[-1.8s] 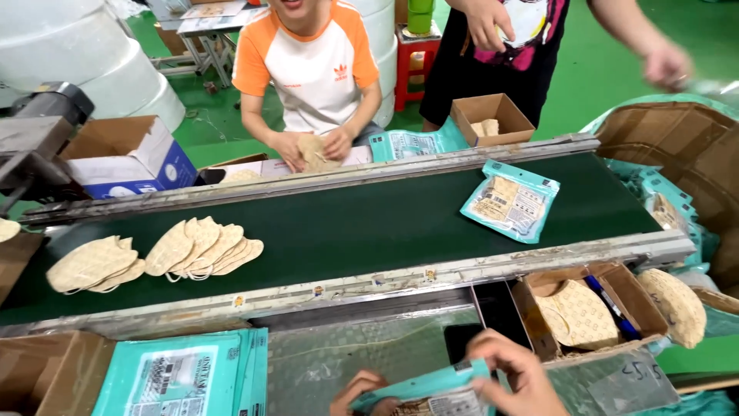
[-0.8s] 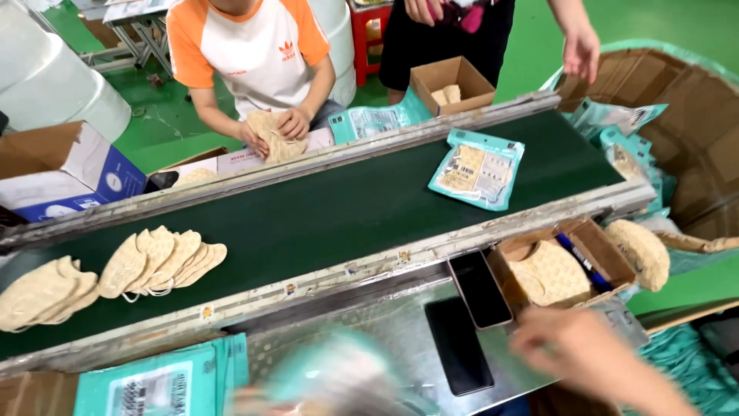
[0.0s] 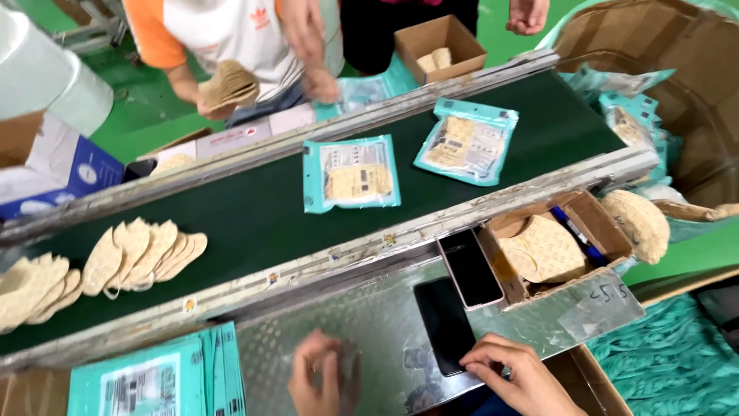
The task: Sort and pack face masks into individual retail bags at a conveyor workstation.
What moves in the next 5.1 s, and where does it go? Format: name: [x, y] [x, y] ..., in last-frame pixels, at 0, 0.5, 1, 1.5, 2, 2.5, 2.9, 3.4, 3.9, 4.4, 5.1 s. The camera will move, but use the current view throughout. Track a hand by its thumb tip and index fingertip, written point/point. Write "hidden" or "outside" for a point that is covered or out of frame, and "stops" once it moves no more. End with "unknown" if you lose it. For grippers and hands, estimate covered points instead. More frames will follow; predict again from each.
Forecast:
stack of beige face masks: [35, 291] [35, 291] [35, 291] [35, 291] [35, 291] [100, 268] [299, 337] [318, 375] [342, 364] [342, 353] [325, 329]
left hand: [327, 352]/[314, 335] [202, 386]/[165, 376] [216, 380]/[177, 375] [212, 381]/[172, 375] [168, 288]/[113, 253] [150, 265]/[141, 255] [325, 357]/[318, 332] [335, 382]/[286, 344] [374, 376]/[315, 320] [364, 357]/[337, 325] [365, 340]/[332, 307]
right hand: [471, 371]/[466, 365] [432, 381]/[430, 379] [441, 385]/[438, 381] [392, 406]/[395, 404] [388, 396]/[388, 395] [393, 386]/[396, 388] [373, 316]/[358, 319] [389, 351]/[370, 328] [392, 359]/[371, 317] [384, 352]/[369, 311] [368, 363]/[355, 280]

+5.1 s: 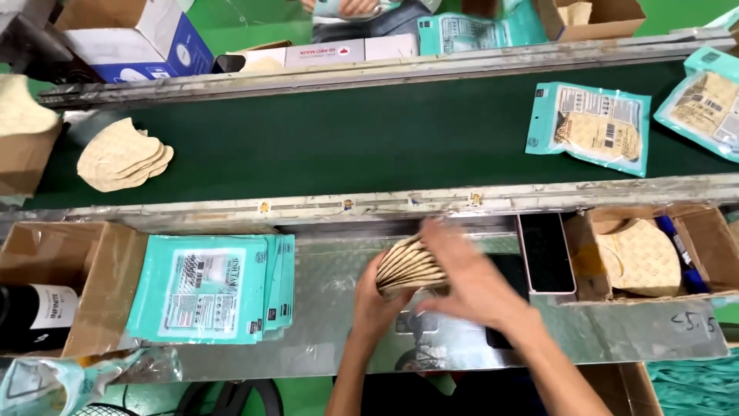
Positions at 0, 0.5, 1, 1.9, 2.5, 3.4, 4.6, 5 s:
stack of beige face masks: [410, 268] [420, 277] [420, 310] [407, 317] [389, 336] [459, 313] [420, 326] [423, 314]
teal retail bag with clear window: [197, 289] [197, 289] [197, 289] [197, 289] [197, 289] [221, 288] [349, 294] [348, 295]
left hand: [418, 288]/[391, 250] [434, 295]/[398, 248] [418, 309]/[406, 278] [411, 305]/[390, 275] [376, 319]/[372, 296] [247, 315]/[235, 311] [391, 322]/[386, 300] [367, 307]/[363, 305]
right hand: [423, 310]/[426, 228] [416, 309]/[417, 239] [423, 326]/[412, 255] [404, 345]/[400, 258] [411, 339]/[405, 321] [462, 313]/[458, 290] [424, 323]/[408, 296] [418, 317]/[409, 295]

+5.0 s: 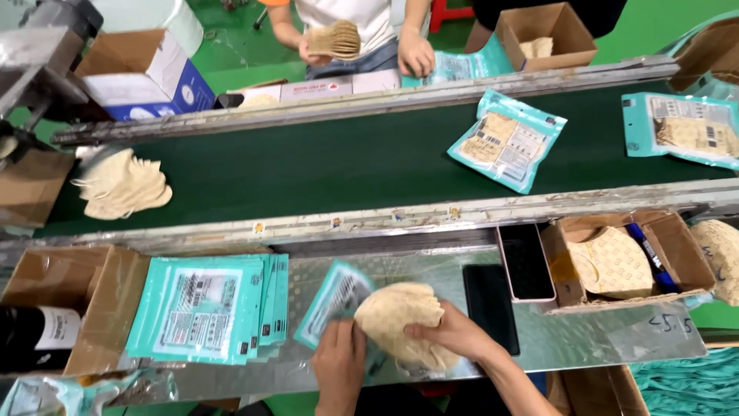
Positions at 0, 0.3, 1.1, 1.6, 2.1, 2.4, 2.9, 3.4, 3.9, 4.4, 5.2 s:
stack of beige face masks: [406, 324] [417, 325] [420, 367] [422, 364] [409, 348] [400, 338] [406, 269] [424, 265] [349, 285] [431, 347] [429, 350]
teal retail bag with clear window: [335, 306] [339, 298] [355, 303] [354, 306] [350, 300] [358, 289] [389, 275] [412, 280] [358, 303] [430, 344] [425, 347]
left hand: [358, 328]/[354, 326] [377, 315]/[372, 316] [407, 329]/[403, 316] [406, 327]/[403, 315] [417, 334]/[412, 318] [341, 323]/[331, 307] [393, 332]/[402, 324] [418, 363]/[416, 356] [366, 328]/[369, 313] [404, 343]/[397, 325] [417, 340]/[415, 331]
right hand: [408, 336]/[399, 316] [411, 331]/[414, 319] [414, 351]/[418, 344] [415, 332]/[429, 346] [417, 331]/[426, 336] [411, 340]/[404, 341] [415, 318]/[408, 302] [432, 297]/[421, 289] [435, 325]/[433, 292] [448, 323]/[444, 314] [427, 343]/[431, 330]

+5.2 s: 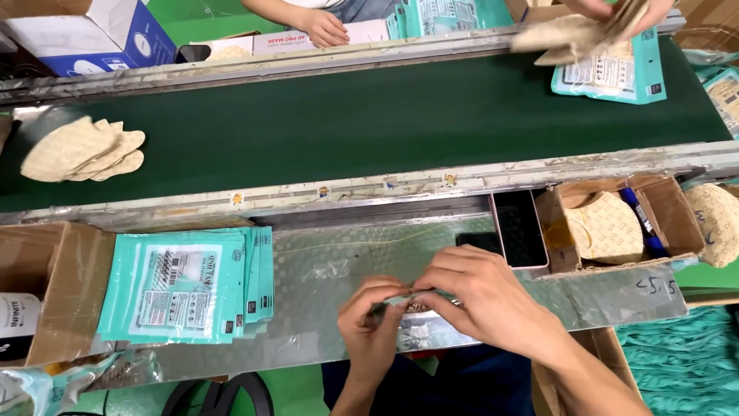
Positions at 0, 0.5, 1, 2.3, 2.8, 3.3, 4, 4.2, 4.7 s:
stack of beige face masks: [418, 310] [427, 320] [427, 313] [401, 314] [457, 137] [472, 90] stops
teal retail bag with clear window: [418, 307] [427, 315] [427, 312] [420, 308] [483, 149] [476, 105] stops
stack of beige face masks: [83, 150] [83, 150] [83, 150] [83, 150] [83, 150] [216, 123] [236, 103] [222, 106] [236, 113]
left hand: [407, 300]/[405, 291] [410, 301]/[405, 291] [404, 302]/[397, 297] [363, 299]/[369, 293] [307, 239]/[302, 218] [211, 163]/[193, 127] [232, 134]/[225, 109] [234, 132]/[227, 111] [243, 133]/[243, 121]
right hand: [419, 303]/[424, 290] [422, 305]/[424, 290] [441, 304]/[446, 286] [481, 292]/[487, 282] [541, 158]/[542, 148] [569, 191]/[572, 173] [468, 256]/[460, 231] [470, 260]/[463, 236] [477, 271]/[470, 248]

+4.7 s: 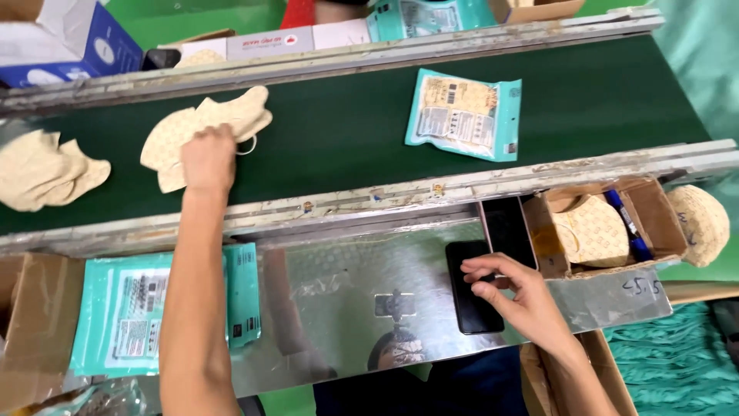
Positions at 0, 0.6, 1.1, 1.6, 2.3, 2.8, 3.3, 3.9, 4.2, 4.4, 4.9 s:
stack of beige face masks: [206, 133] [368, 276] [373, 322] [392, 311] [392, 315] [384, 313] [376, 312] [383, 323] [379, 324] [369, 322] [330, 293]
left hand: [219, 147]/[218, 135] [361, 303]/[341, 275] [361, 355]/[326, 280] [373, 333]/[352, 267] [380, 344]/[361, 283] [380, 339]/[356, 271] [378, 346]/[348, 275] [374, 343]/[366, 292] [381, 336]/[356, 292] [380, 331]/[350, 281] [344, 294]/[332, 276]
right hand: [475, 288]/[467, 263] [406, 302]/[420, 234] [411, 316]/[394, 276] [418, 309]/[413, 281] [399, 341]/[413, 249] [408, 271]/[397, 249] [428, 296]/[403, 259] [406, 351]/[408, 268] [406, 332]/[399, 260] [406, 331]/[390, 259] [392, 310]/[399, 248]

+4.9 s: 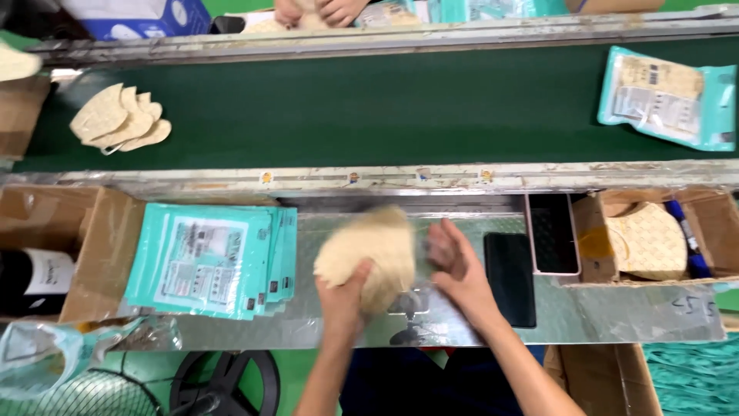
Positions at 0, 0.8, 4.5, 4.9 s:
stack of beige face masks: [367, 257] [396, 301] outside outside
teal retail bag with clear window: [197, 260] [197, 260] hidden outside
left hand: [372, 268]/[362, 250] [375, 312]/[369, 301] unknown
right hand: [419, 286]/[430, 229] [403, 322]/[396, 286] outside/[645, 414] outside/[643, 413]

